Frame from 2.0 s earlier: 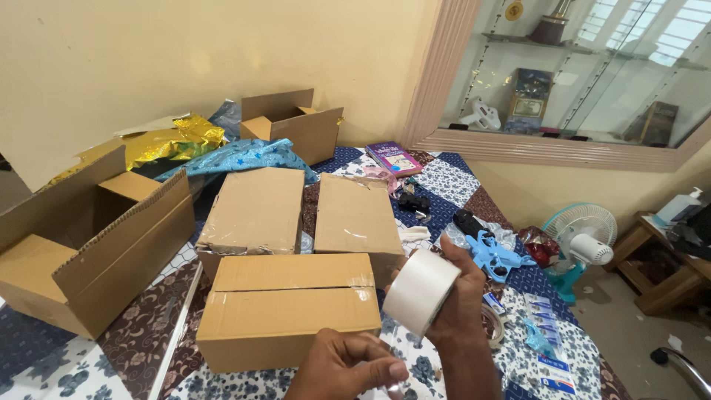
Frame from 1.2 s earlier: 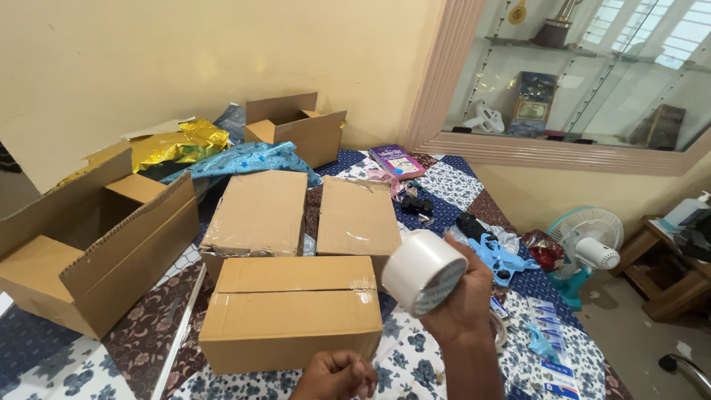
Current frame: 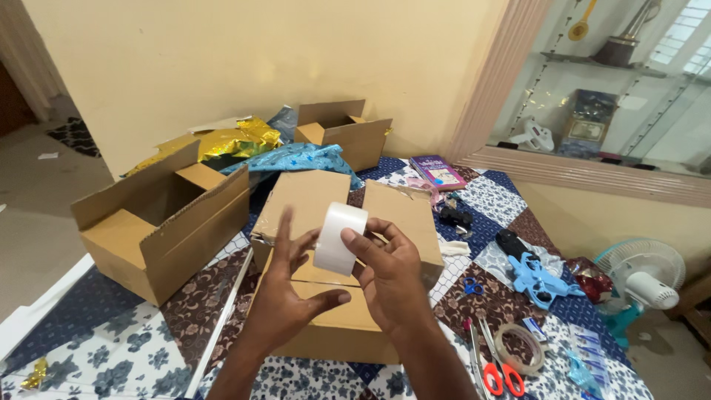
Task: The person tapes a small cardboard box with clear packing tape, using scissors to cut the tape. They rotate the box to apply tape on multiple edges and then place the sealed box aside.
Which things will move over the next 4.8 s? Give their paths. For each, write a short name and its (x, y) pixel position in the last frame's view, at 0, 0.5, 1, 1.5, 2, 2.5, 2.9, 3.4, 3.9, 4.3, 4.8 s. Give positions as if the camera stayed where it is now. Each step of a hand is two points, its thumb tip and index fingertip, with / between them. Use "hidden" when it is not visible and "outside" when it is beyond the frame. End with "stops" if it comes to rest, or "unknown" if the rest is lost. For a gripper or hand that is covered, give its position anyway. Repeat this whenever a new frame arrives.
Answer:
wide clear packing tape roll: (341, 239) (324, 242) (335, 247) (327, 250) (309, 256) (301, 263) (295, 265) (294, 266) (368, 271) (378, 275) (400, 272)
left hand: (347, 296)/(301, 218) (307, 283)/(317, 239) (310, 280)/(318, 258) (271, 259)/(270, 260) (252, 256)/(253, 257) (260, 271)/(254, 272) (236, 262)/(238, 255) (270, 271)/(268, 274) (272, 269)/(269, 281) stops
right hand: (356, 236)/(363, 221) (358, 251)/(361, 194) (353, 232)/(336, 214) (337, 242)/(337, 223) (305, 253)/(315, 224) (301, 265)/(301, 230) (296, 270)/(295, 232) (318, 274)/(288, 228) (389, 265)/(354, 234) (396, 281)/(375, 235) (424, 275)/(408, 230)

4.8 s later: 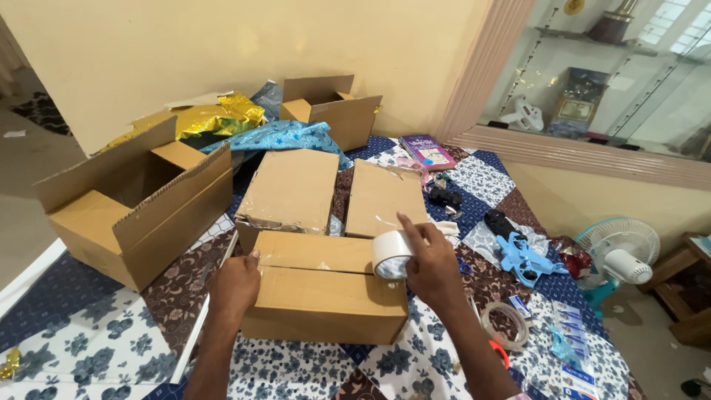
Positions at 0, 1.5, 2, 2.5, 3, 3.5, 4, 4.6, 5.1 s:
wide clear packing tape roll: (392, 256) (428, 283) (428, 222) (388, 177) (395, 183) (443, 199) (463, 240) (431, 254) (391, 248)
small closed golden-brown cardboard box: (324, 287) (333, 287) (342, 268) (400, 268) (387, 258) (391, 255) (378, 249) (385, 251) (352, 251)
left hand: (257, 252)/(256, 266) (370, 332)/(347, 259) (387, 308)/(372, 216) (389, 287)/(344, 160) (376, 263)/(346, 163) (373, 265)/(372, 191) (353, 256)/(354, 195) (387, 277)/(385, 184) (347, 250)/(368, 186)
right hand: (417, 258)/(401, 212) (437, 286)/(445, 266) (446, 215)/(450, 191) (396, 187)/(388, 126) (410, 186)/(390, 139) (463, 195)/(426, 160) (485, 228)/(433, 208) (439, 259)/(461, 210) (408, 262)/(397, 214)

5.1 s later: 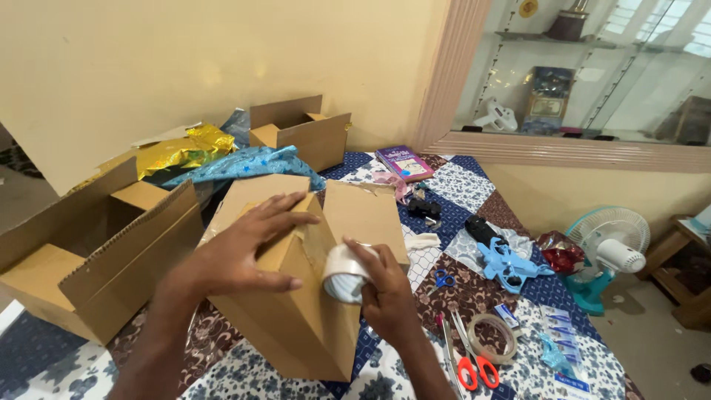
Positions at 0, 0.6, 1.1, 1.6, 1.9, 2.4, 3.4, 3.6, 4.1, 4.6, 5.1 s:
wide clear packing tape roll: (348, 274) (359, 316) (387, 354) (435, 292) (438, 283) (488, 343) (438, 380) (421, 343) (293, 265) (326, 291) (305, 310)
small closed golden-brown cardboard box: (291, 291) (263, 291) (272, 306) (328, 346) (336, 342) (335, 342) (330, 353) (310, 333) (242, 307) (243, 304) (194, 288)
left hand: (294, 286)/(314, 215) (221, 276)/(250, 211) (181, 270)/(213, 238) (240, 320)/(236, 298) (314, 359)/(274, 273) (311, 356)/(271, 268) (287, 306)/(263, 281) (259, 291)/(235, 275) (252, 300)/(259, 230) (208, 293)/(238, 245) (123, 267)/(164, 232)
right hand: (368, 285)/(349, 239) (375, 329)/(379, 279) (404, 351)/(395, 307) (462, 296)/(421, 256) (467, 286)/(425, 246) (496, 343)/(469, 311) (448, 382)/(445, 339) (437, 358)/(434, 305) (317, 269)/(289, 226) (351, 298)/(299, 254) (325, 315)/(284, 276)

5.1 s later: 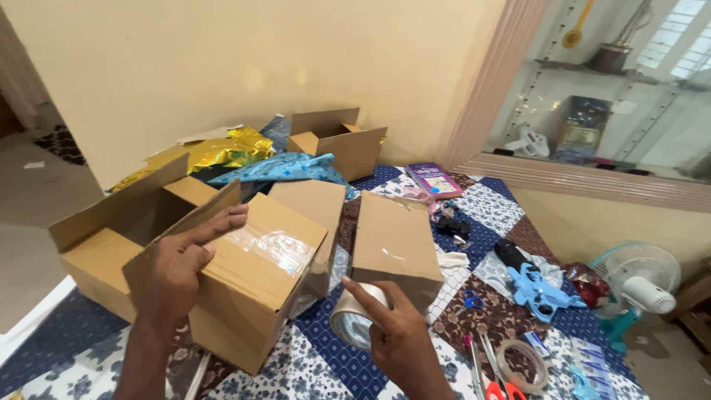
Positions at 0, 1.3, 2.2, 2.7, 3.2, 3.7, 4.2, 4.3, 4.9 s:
wide clear packing tape roll: (358, 317) (400, 307) (401, 315) (400, 311) (402, 311) (399, 309) stops
small closed golden-brown cardboard box: (254, 282) (333, 303) (327, 307) stops
orange-handled scissors: (499, 379) (499, 379) (501, 384) (496, 375) (394, 383) (388, 366) (385, 349) (383, 347) (383, 341)
left hand: (204, 253)/(238, 226) (307, 261)/(309, 244) (396, 289)/(430, 297) (392, 291)/(429, 296) (390, 279)/(427, 295) (391, 283)/(422, 291) (390, 275)/(420, 290) (387, 270)/(419, 290) (389, 268)/(418, 286)
right hand: (374, 324)/(343, 281) (409, 315)/(436, 266) outside/(518, 392) (501, 390)/(494, 392) (430, 399)/outside (422, 381)/(382, 390) (418, 362)/(375, 376) (415, 356)/(371, 371) (405, 350)/(375, 366)

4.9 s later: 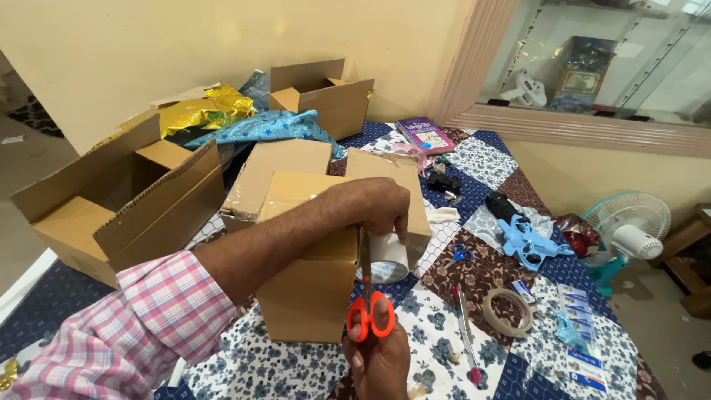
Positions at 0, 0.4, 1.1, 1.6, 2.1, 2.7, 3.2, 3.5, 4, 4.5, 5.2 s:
wide clear packing tape roll: (383, 258) (392, 251) (419, 219) (418, 214) (419, 221) (446, 259) (444, 275) (446, 272) (443, 284) (441, 292) (447, 297)
orange-handled scissors: (368, 292) (370, 309) (420, 315) (420, 327) stops
left hand: (375, 222)/(405, 238) (382, 224)/(415, 239) (406, 207)/(430, 197) (404, 202)/(426, 190) (410, 198)/(428, 183) (438, 229)/(452, 210) (439, 250)/(445, 241) (438, 259)/(449, 244) (423, 272)/(431, 261) (431, 291)/(421, 264) (436, 299)/(432, 279)
right hand: (391, 300)/(362, 317) (381, 321)/(358, 332) (420, 330)/(428, 312) (334, 288)/(383, 246) (417, 262)/(432, 249) (437, 277)/(442, 257) (434, 292)/(445, 269) (438, 305)/(451, 272) (437, 322)/(447, 278) (424, 321)/(430, 303) (419, 326)/(428, 309)

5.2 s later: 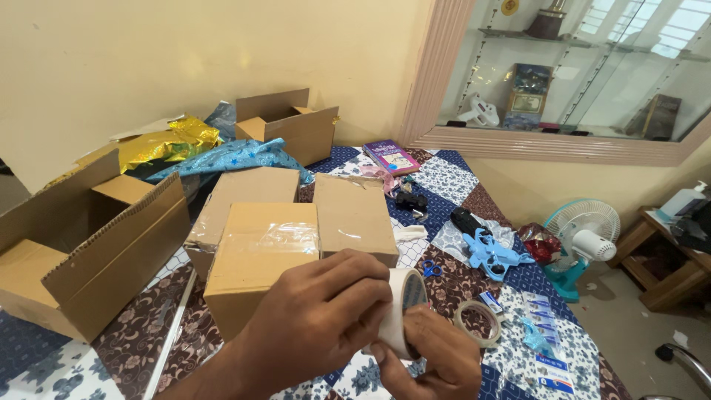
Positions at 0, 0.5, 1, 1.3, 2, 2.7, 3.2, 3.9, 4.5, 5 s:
wide clear packing tape roll: (400, 313) (398, 316) (390, 315) (389, 317) (379, 324) (425, 344) (409, 325) (380, 310) (371, 308) (375, 317)
left hand: (387, 315)/(381, 297) (379, 312)/(374, 290) (392, 319)/(381, 284) (380, 307)/(378, 295) (349, 252)/(351, 259) (337, 253)/(338, 261) (296, 311)/(307, 315) (327, 387)/(293, 309) (308, 321)/(300, 301) (283, 326)/(299, 305)
right hand: (379, 344)/(386, 326) (378, 349)/(381, 328) (378, 342)/(381, 328) (374, 346)/(380, 327) (372, 357)/(376, 338) (446, 397)/(423, 377) (476, 297)/(433, 306) (430, 273)/(381, 279) (424, 273)/(378, 278) (425, 280)/(379, 285)

